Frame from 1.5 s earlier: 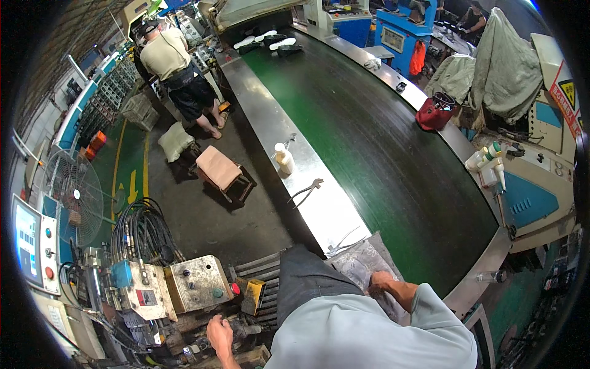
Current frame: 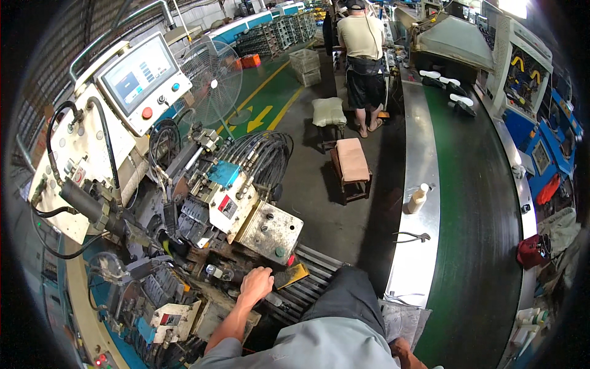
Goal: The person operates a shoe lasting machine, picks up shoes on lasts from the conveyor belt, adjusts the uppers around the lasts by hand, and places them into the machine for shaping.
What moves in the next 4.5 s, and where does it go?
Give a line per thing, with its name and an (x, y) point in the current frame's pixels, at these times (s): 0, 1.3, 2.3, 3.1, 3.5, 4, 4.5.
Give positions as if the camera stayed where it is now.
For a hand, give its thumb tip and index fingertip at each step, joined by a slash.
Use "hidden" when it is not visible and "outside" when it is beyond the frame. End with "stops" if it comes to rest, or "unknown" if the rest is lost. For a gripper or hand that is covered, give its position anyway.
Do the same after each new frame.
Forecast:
left hand: (272, 278)/(269, 274) (278, 253)/(279, 249) (275, 253)/(275, 253) stops
right hand: (389, 350)/(395, 348) (379, 348)/(387, 349) (374, 344)/(384, 342) stops

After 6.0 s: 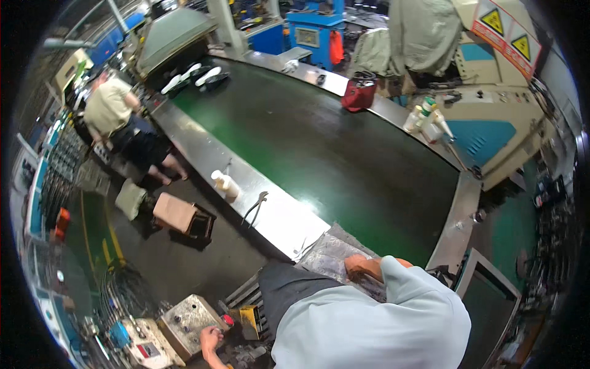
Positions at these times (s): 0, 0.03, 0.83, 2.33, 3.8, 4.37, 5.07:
left hand: (216, 330)/(217, 328) (216, 329)/(218, 327) (218, 328)/(219, 327) (219, 326)/(220, 325) outside (318, 360)/(316, 357) outside
right hand: (351, 281)/(352, 271) (351, 280)/(353, 270) (350, 280)/(356, 269) (353, 278)/(360, 269) (279, 307)/(274, 304) (275, 309)/(272, 307) (249, 325)/(253, 322)

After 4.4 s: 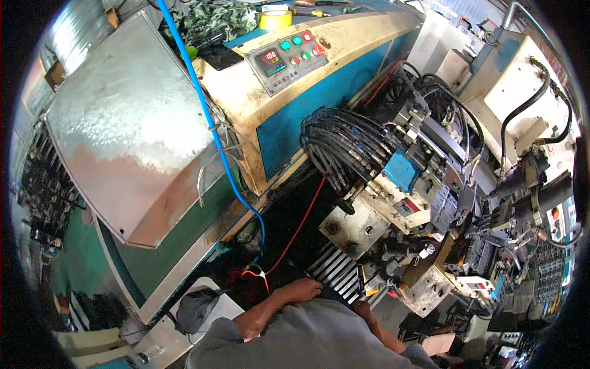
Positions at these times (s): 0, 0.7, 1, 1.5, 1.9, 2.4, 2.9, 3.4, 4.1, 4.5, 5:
black machine adjustment knob: hidden (344, 209) (331, 200) (334, 195) (334, 196) (334, 194) (335, 193) (325, 178) (325, 175) (341, 184) hidden
left hand: (317, 289)/(318, 287) (345, 237)/(353, 235) (335, 195)/(332, 185) (338, 198)/(333, 182) (340, 198)/(339, 185) (341, 186)/(337, 178) (339, 198)/(344, 181) (327, 169)/(325, 162) (326, 169)/(324, 162) (344, 187)/(343, 179) (360, 193)/(355, 183)
right hand: (348, 310)/(351, 309) (378, 309)/(374, 310) (413, 293)/(414, 292) (390, 267)/(389, 272) (388, 267)/(388, 268) (391, 272)/(388, 274) (389, 269)/(389, 270) (388, 269)/(385, 270) (389, 269)/(387, 268) (396, 270)/(396, 269) (408, 265)/(407, 269)

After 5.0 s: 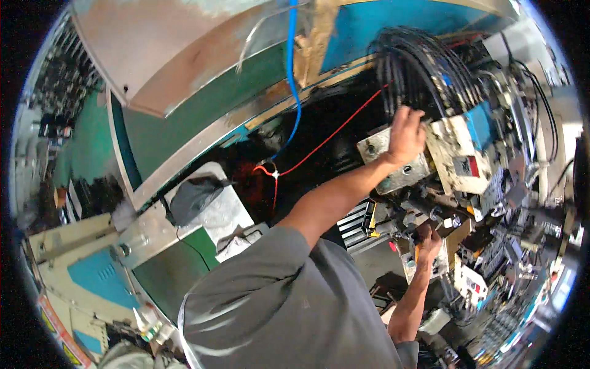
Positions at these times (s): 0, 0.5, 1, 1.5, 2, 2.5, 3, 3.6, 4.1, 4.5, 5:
black machine adjustment knob: hidden hidden hidden (407, 112) (400, 102) (403, 108) (400, 103) hidden hidden hidden hidden
left hand: (421, 126)/(421, 113) (424, 129)/(423, 115) (415, 123)/(419, 114) (408, 111)/(413, 103) (403, 93)/(405, 96) (408, 102)/(409, 100) (406, 96)/(406, 95) (412, 99)/(407, 95) (413, 101)/(403, 97) stops
right hand: (427, 226)/(422, 229) (430, 230)/(427, 230) (423, 228)/(422, 229) (423, 219)/(418, 223) (428, 218)/(423, 219) (424, 220)/(419, 222) (426, 219)/(420, 222) (423, 220)/(423, 218) (428, 213)/(426, 213) stops

